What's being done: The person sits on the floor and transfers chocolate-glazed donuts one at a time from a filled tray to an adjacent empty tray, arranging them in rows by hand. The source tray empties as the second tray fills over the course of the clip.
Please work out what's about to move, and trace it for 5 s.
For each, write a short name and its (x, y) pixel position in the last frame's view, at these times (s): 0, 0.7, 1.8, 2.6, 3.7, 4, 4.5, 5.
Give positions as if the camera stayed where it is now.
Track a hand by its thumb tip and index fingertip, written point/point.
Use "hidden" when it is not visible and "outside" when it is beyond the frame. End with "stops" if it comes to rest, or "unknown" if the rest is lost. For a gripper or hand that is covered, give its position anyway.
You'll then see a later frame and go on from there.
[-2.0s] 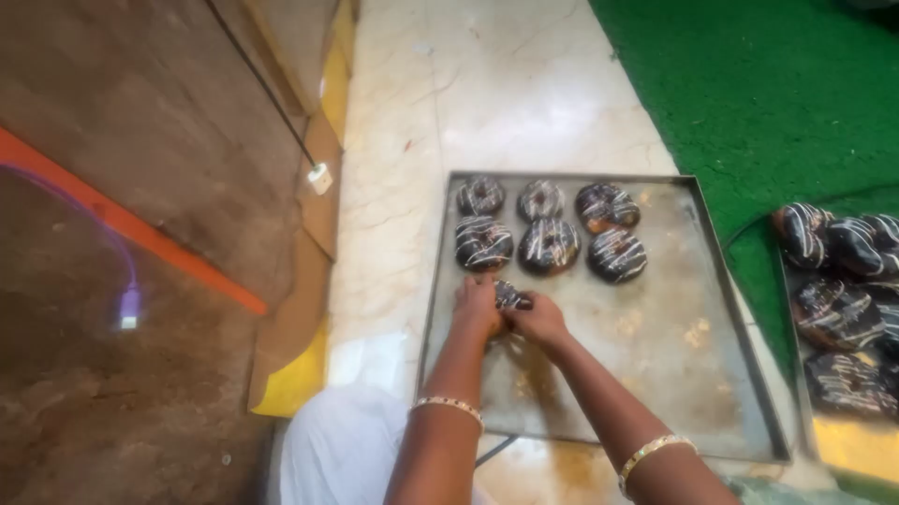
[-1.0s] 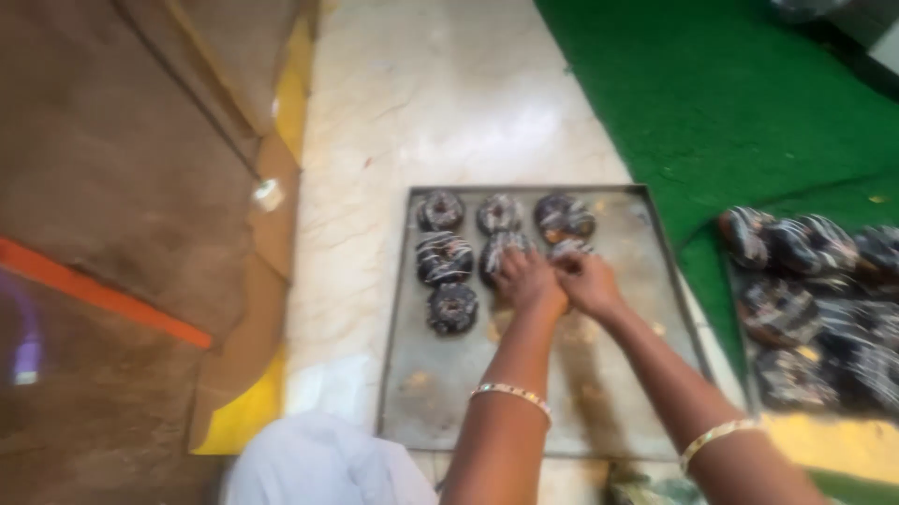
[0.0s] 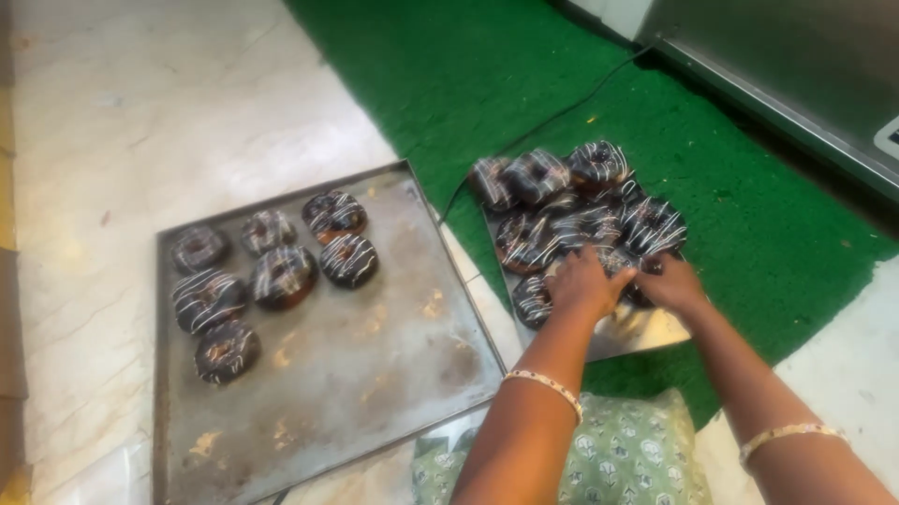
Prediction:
chocolate-glazed donut: (614, 264) (593, 254) (360, 319) (322, 333) stops
chocolate-glazed donut: (532, 300) (532, 300) (532, 300) (532, 300) (532, 300) (532, 300) (549, 296) (565, 292)
left hand: (635, 271)/(584, 246) (596, 254)/(565, 237) (356, 308)/(340, 300) (326, 319)/(304, 315) (523, 266)/(498, 259) (600, 258)/(554, 246) (579, 288)/(528, 264) (562, 304)/(520, 275)
right hand: (632, 271)/(646, 260) (597, 250)/(622, 254) (375, 333)/(386, 301) (336, 349)/(343, 309) (541, 248)/(541, 231) (605, 270)/(643, 234) (597, 278)/(613, 264) (580, 276)/(622, 253)

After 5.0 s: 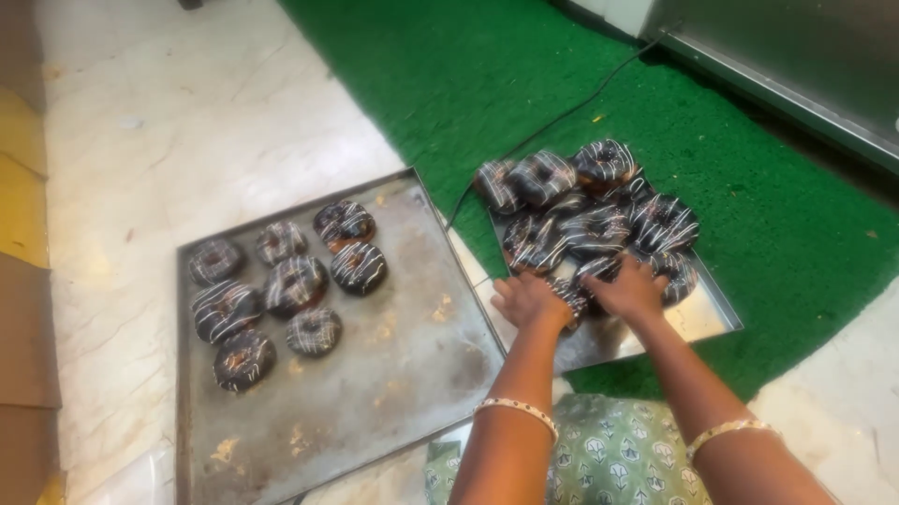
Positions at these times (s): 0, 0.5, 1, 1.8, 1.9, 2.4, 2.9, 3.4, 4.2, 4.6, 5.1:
chocolate-glazed donut: (566, 297) (556, 293) (468, 286) (402, 317) (400, 317) (392, 323) (381, 317) stops
chocolate-glazed donut: (601, 278) (601, 278) (601, 278) (601, 278) (601, 278) (601, 278) (601, 278) (601, 279) (589, 287) (525, 296) (384, 373)
left hand: (564, 309)/(520, 280) (564, 295)/(539, 285) (475, 295)/(445, 285) (389, 338)/(363, 309) (386, 343)/(362, 310) (379, 359)/(354, 309) (537, 317)/(501, 270) (621, 281)/(564, 289) (598, 271)/(564, 291) (525, 280)/(503, 284) (391, 351)/(355, 355)
right hand: (583, 280)/(628, 255) (576, 272)/(593, 277) (476, 283)/(485, 280) (400, 327)/(407, 311) (394, 326)/(406, 309) (393, 308)/(409, 284) (577, 266)/(596, 242) (611, 288)/(625, 247) (596, 269)/(607, 267) (527, 273)/(546, 276) (381, 349)/(409, 338)

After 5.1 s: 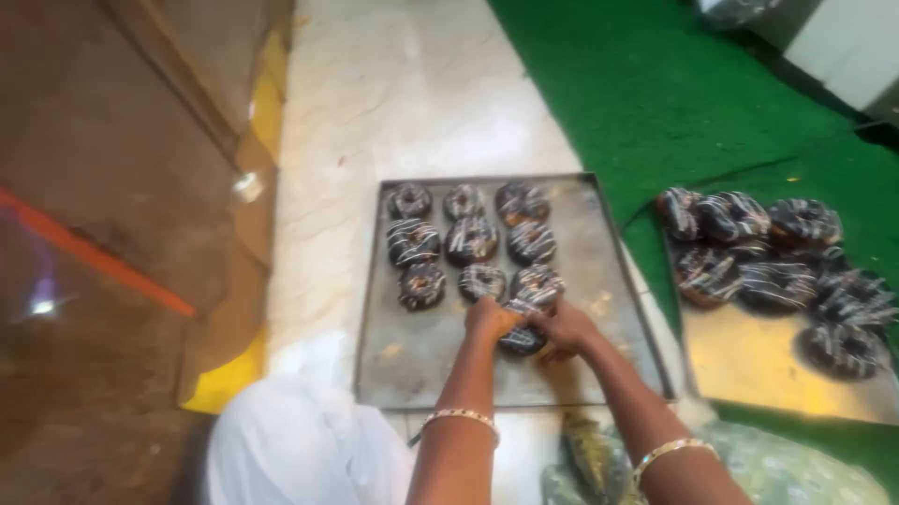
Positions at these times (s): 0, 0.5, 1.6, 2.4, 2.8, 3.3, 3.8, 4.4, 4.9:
chocolate-glazed donut: (521, 334) (423, 351) (417, 323) stops
chocolate-glazed donut: (841, 349) (841, 349) (841, 349) (840, 331) (842, 328) (824, 338) (738, 318) (523, 328) (482, 314)
left hand: (530, 318)/(492, 314) (433, 325)/(401, 307) (599, 274)/(559, 244) (830, 329)/(787, 289) (840, 355)/(781, 310) (838, 342)/(782, 315) (751, 308)/(705, 296) (548, 313)/(510, 303) (494, 326)/(453, 295)
right hand: (528, 312)/(548, 313) (437, 338)/(444, 335) (623, 275)/(631, 271) (805, 336)/(872, 312) (816, 329)/(878, 321) (833, 321)/(850, 335) (757, 293)/(755, 301) (534, 308)/(542, 309) (492, 307)/(504, 296)

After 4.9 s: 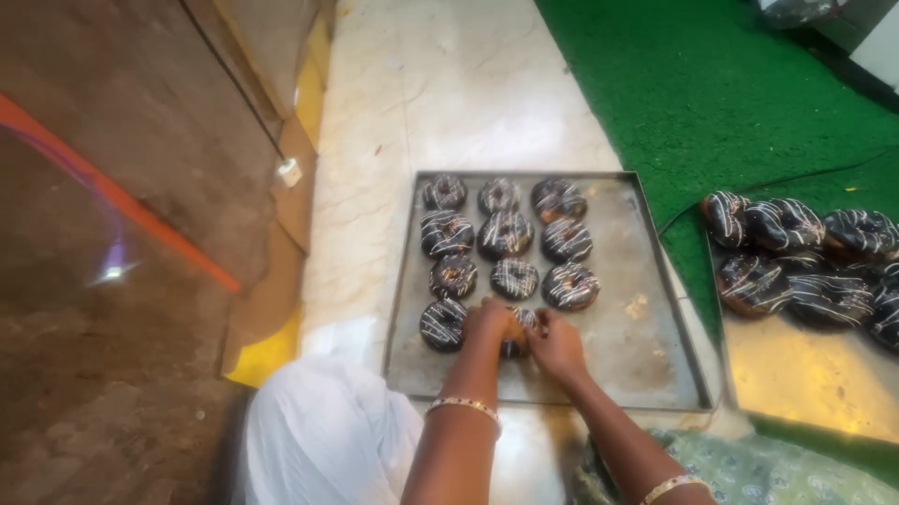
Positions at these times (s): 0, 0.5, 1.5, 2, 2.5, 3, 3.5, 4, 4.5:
large chocolate-glazed donut: (886, 317) (886, 317) (886, 317) (880, 314) (878, 318) (896, 322) (788, 326) (727, 312) (601, 349)
left hand: (528, 343)/(483, 306) (522, 340)/(484, 303) (834, 310)/(802, 283) outside/(856, 279) outside/(852, 286) (898, 291)/(843, 290) (809, 286)/(766, 294) (743, 282)/(706, 292) (610, 320)/(581, 310)
right hand: (528, 323)/(541, 311) (529, 329)/(534, 317) outside outside outside outside (864, 313)/(842, 312) (782, 304)/(762, 302) (634, 339)/(627, 332)

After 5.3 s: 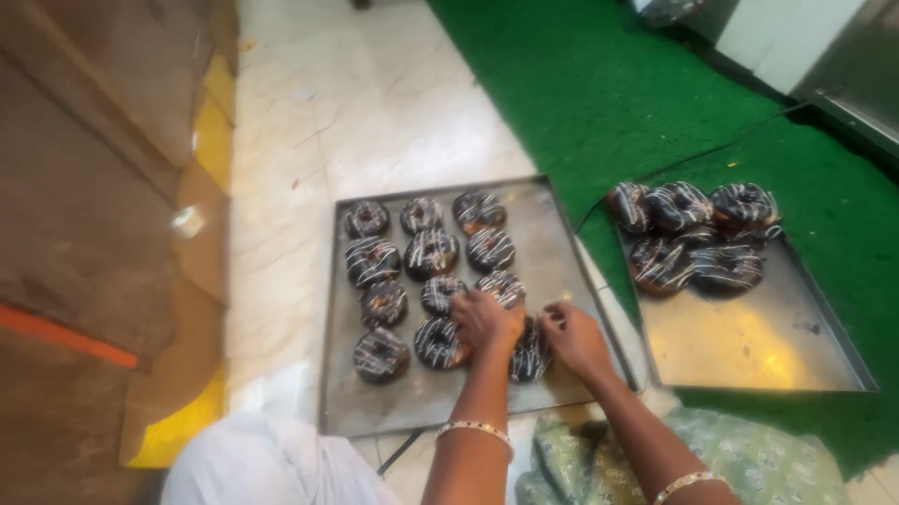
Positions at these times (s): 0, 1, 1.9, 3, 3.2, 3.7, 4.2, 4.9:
chocolate-glazed donut: (726, 267) (726, 267) (719, 249) (721, 242) (723, 244) (748, 258) (730, 256) (584, 242)
left hand: (528, 303)/(473, 300) (696, 279)/(668, 256) (702, 256)/(660, 236) (701, 246)/(657, 217) (701, 250)/(664, 219) (717, 256)/(685, 226) (703, 241)/(668, 234) (555, 236)/(549, 236)
right hand: (543, 315)/(550, 310) (717, 279)/(719, 273) (727, 265)/(759, 255) (748, 245)/(739, 246) (740, 245)/(746, 251) (767, 261)/(785, 268) (763, 253)/(760, 256) (606, 239)/(612, 233)

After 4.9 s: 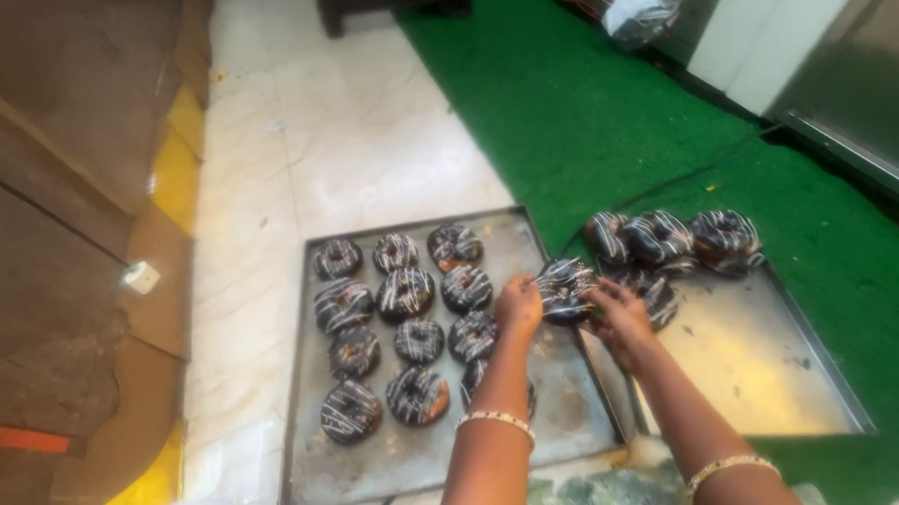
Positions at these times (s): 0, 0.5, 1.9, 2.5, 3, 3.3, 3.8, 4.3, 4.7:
chocolate-glazed donut: (566, 290) (513, 262) (479, 252) stops
chocolate-glazed donut: (648, 299) (648, 299) (648, 299) (601, 299) (603, 302) (601, 303) (552, 296) (486, 304) (478, 300)
left hand: (535, 284)/(528, 281) (500, 258)/(483, 258) (545, 276)/(522, 266) (606, 314)/(572, 285) (608, 301)/(566, 284) (603, 291)/(564, 278) (537, 286)/(518, 280) (482, 285)/(451, 297) (488, 286)/(444, 289)
right hand: (590, 291)/(597, 281) (523, 259)/(536, 253) (579, 255)/(586, 254) (628, 307)/(643, 306) (627, 305)/(625, 313) (625, 306)/(623, 317) (582, 292)/(574, 292) (508, 300)/(512, 304) (505, 300)/(519, 299)

